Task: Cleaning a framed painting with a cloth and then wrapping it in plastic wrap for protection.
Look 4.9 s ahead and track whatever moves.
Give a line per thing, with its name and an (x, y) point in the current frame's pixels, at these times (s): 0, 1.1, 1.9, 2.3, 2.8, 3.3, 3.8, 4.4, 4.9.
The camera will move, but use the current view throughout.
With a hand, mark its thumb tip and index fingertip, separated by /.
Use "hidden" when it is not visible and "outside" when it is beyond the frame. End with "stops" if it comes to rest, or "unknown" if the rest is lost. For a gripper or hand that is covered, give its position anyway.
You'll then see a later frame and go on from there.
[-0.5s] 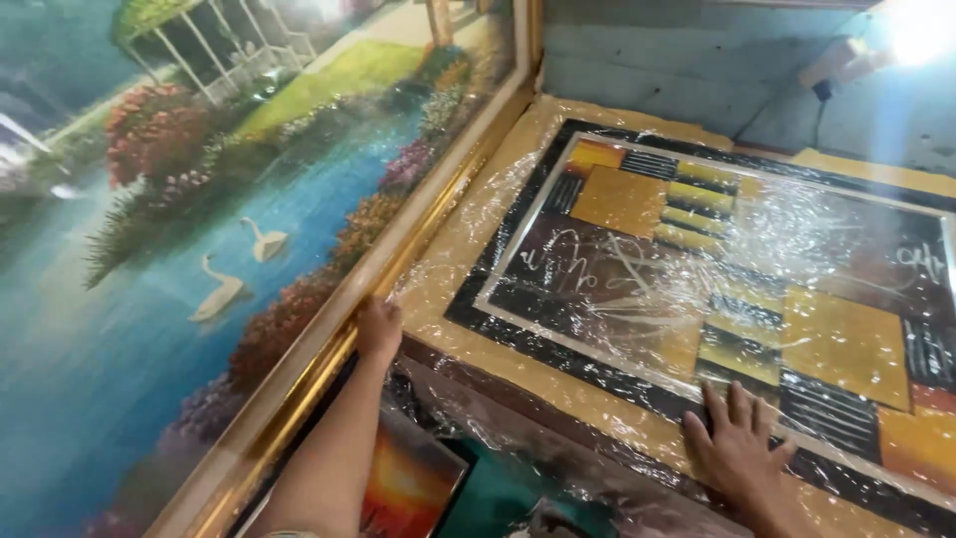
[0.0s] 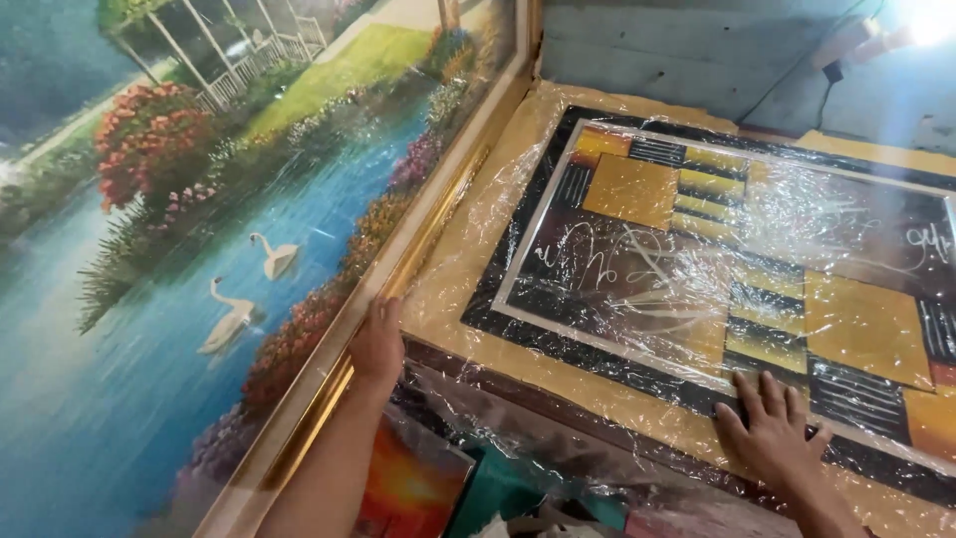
clear plastic wrap sheet: (724, 291) (715, 295) (690, 287) (689, 270) (689, 265) (682, 268) (694, 257) (685, 263) (685, 263)
left hand: (393, 327)/(396, 305) (635, 337)/(622, 306) (733, 170)/(724, 151) (716, 120)/(712, 109) (716, 101)/(712, 101) (682, 95)/(670, 86) (638, 108)/(614, 95) (800, 312)/(788, 261) outside/(945, 443)
right hand: (718, 404)/(739, 369) (668, 328)/(683, 304) (751, 167)/(762, 154) (773, 127)/(777, 121) (778, 113)/(779, 118) (814, 125)/(828, 118) (915, 149)/(953, 146) outside outside

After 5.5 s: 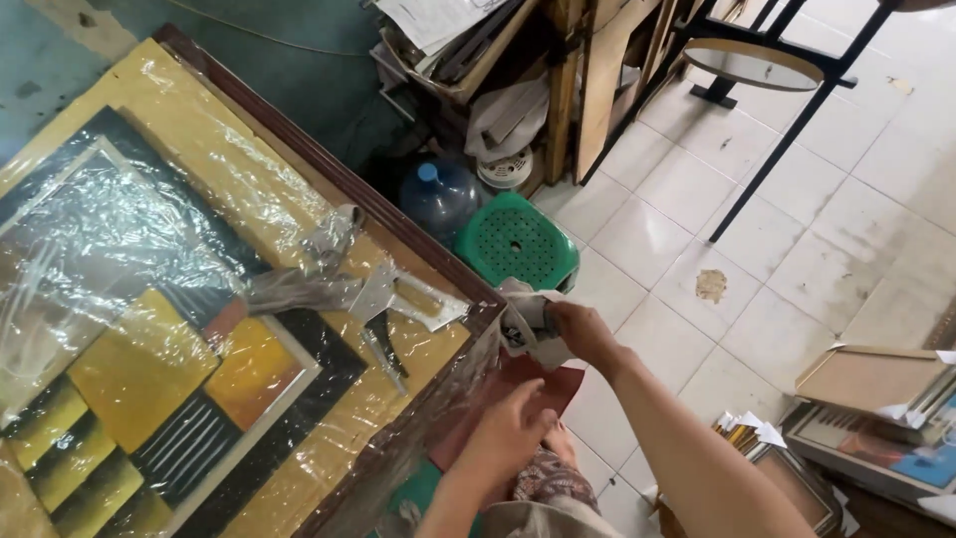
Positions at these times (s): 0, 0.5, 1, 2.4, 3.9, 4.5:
left hand: (549, 411)/(541, 381) (553, 394)/(552, 385) (522, 424)/(520, 413) (527, 472)/(519, 457) (535, 412)/(533, 386) (532, 408)/(498, 356)
right hand: (558, 315)/(548, 318) (563, 333)/(560, 334) (575, 330)/(561, 319) (510, 334)/(514, 334) (524, 367)/(526, 369) (552, 365)/(560, 361)

